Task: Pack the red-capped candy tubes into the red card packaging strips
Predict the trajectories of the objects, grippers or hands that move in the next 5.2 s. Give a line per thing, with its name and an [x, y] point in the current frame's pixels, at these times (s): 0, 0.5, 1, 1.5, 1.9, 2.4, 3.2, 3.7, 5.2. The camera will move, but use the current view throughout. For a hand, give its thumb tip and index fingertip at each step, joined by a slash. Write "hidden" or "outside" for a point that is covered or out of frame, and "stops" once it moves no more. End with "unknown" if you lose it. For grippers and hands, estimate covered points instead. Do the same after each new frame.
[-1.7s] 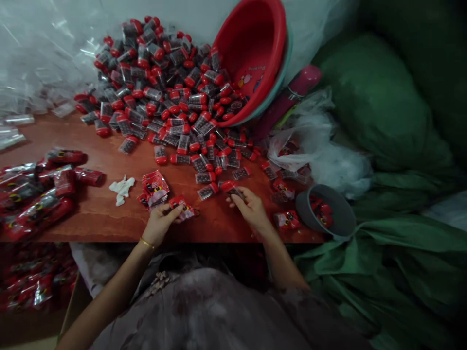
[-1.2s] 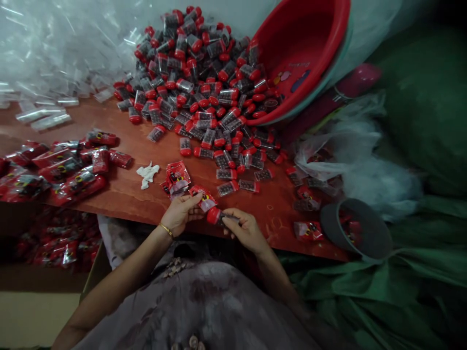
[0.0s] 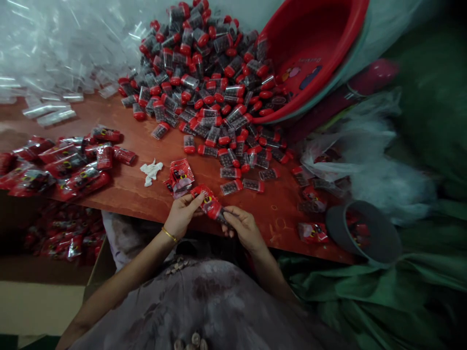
red printed packaging sleeve: [207, 200] [203, 190] [200, 187] [198, 183] [178, 181] [177, 179] [169, 190] [95, 169] hidden
red-capped candy tube: [219, 214] [218, 204] [214, 204] [207, 197] [193, 202] [188, 201] [176, 194] [95, 171] hidden
left hand: [208, 195]/[207, 197] [215, 201]/[211, 199] [212, 195]/[211, 199] [208, 195]/[208, 203] [196, 189]/[201, 191] [185, 187]/[197, 189] [179, 189]/[191, 196] [111, 164]/[100, 160] [178, 175]/[181, 173]
right hand: [224, 212]/[218, 213] [219, 207]/[214, 206] [211, 207]/[208, 206] [208, 199]/[204, 204] [193, 201]/[192, 205] [192, 206]/[188, 208] [182, 198]/[189, 209] [224, 196]/[225, 192] [227, 195]/[223, 195]

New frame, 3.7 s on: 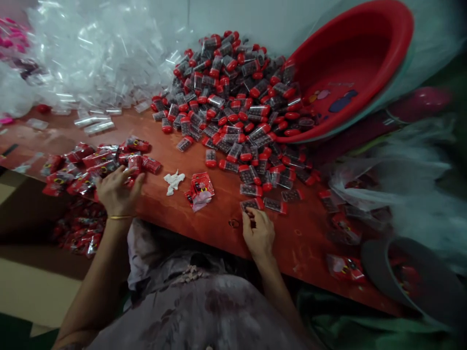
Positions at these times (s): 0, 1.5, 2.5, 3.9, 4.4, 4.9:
red printed packaging sleeve: [201, 188] [201, 185] [214, 186] [222, 205] [230, 214] [228, 204]
red-capped candy tube: [252, 204] [252, 204] [252, 204] [266, 229] [243, 236] [238, 221]
left hand: [143, 173]/[133, 168] [200, 188]/[201, 185] [220, 194]/[215, 192] [227, 198]/[220, 204] [236, 210]/[231, 211] [239, 216]/[234, 211]
right hand: [245, 214]/[245, 210] [248, 214]/[244, 212] [219, 197]/[214, 199] [270, 235]/[266, 226] [255, 236]/[245, 232] [250, 223]/[240, 219]

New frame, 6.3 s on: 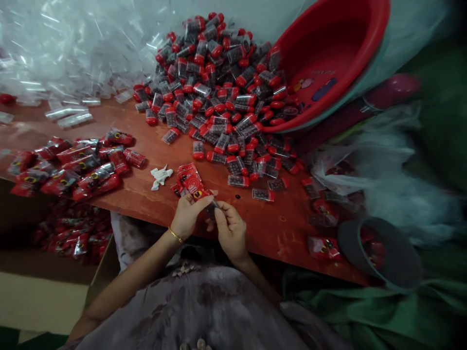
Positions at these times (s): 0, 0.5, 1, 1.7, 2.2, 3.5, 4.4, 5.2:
red printed packaging sleeve: [196, 187] [203, 191] [191, 184] [182, 185] [124, 160] hidden hidden hidden
red-capped candy tube: [209, 205] [209, 206] [196, 199] [187, 192] [123, 161] hidden hidden hidden
red printed packaging sleeve: hidden hidden hidden [190, 176] [190, 176] [197, 178] [201, 190] [208, 199]
red-capped candy tube: [239, 181] [239, 181] [239, 181] [239, 181] [239, 181] [239, 181] [237, 198] [224, 212]
left hand: [215, 197]/[215, 195] [219, 201]/[221, 199] [201, 190]/[207, 195] [193, 193]/[193, 197] [155, 169]/[149, 164] [203, 185]/[201, 182] [208, 188]/[203, 193] [213, 197]/[213, 198]
right hand: [217, 210]/[211, 207] [217, 209]/[210, 208] [208, 209]/[205, 206] [197, 196]/[194, 199] [235, 196]/[238, 187] [206, 184]/[202, 194] [233, 202]/[245, 194] [232, 212]/[225, 213]

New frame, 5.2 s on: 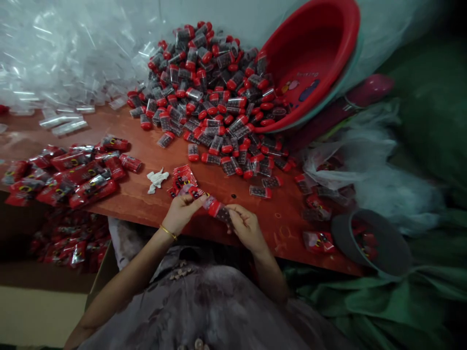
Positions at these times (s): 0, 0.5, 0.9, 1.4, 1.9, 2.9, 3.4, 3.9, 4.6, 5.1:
red printed packaging sleeve: [204, 199] [204, 197] [198, 192] [203, 199] [202, 195] [203, 190] [203, 197] [191, 200] [189, 185] [112, 168]
red-capped candy tube: [220, 212] [218, 208] [215, 215] [215, 217] [214, 210] hidden hidden [199, 219] [194, 195] [106, 169]
left hand: [209, 197]/[209, 199] [212, 200]/[210, 199] [203, 190]/[203, 196] [203, 192]/[198, 205] [212, 202]/[208, 199] [218, 200]/[219, 208] [221, 205]/[221, 207] [209, 196]/[210, 211] [200, 189]/[204, 194] [114, 162]/[133, 166]

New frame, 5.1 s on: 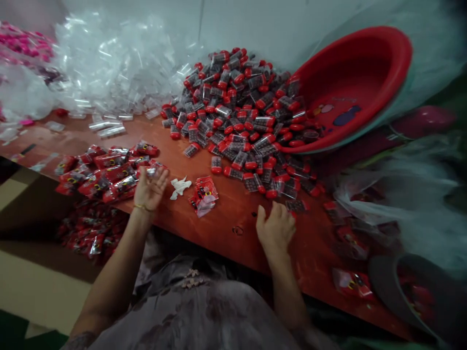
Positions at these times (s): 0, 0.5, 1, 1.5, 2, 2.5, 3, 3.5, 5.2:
red printed packaging sleeve: [206, 192] [206, 192] [209, 189] [227, 203] [234, 202] [229, 205] [233, 211] [224, 202] [216, 199]
red-capped candy tube: [281, 217] [276, 218] [276, 219] [276, 219] [277, 220] [279, 217] [246, 227] [234, 218] hidden
left hand: [148, 167]/[163, 172] [211, 195]/[210, 191] [211, 193]/[213, 193] [235, 203]/[228, 201] [236, 200]/[228, 204] [233, 202]/[225, 206] [235, 206]/[232, 207] [234, 204]/[229, 212] [229, 205]/[229, 208]
right hand: [258, 207]/[265, 202] [262, 224]/[262, 217] [233, 214]/[230, 205] [237, 204]/[230, 213] [270, 221]/[284, 217] [275, 220]/[276, 216] [252, 228]/[243, 226] [238, 220]/[231, 224] unknown

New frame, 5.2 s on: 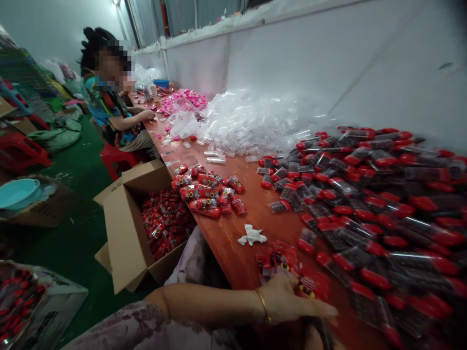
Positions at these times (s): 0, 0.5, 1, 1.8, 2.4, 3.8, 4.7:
red printed packaging sleeve: [314, 286] [329, 293] [322, 291] [325, 330] [332, 335] [322, 329] [306, 298]
red-capped candy tube: hidden [330, 324] [339, 326] [351, 349] [354, 349] outside outside
left hand: [341, 313]/[326, 311] [333, 309]/[326, 321] [335, 318]/[327, 323] [319, 339]/[327, 328] [316, 336]/[332, 325] [330, 343]/[308, 329] [318, 295]/[300, 296]

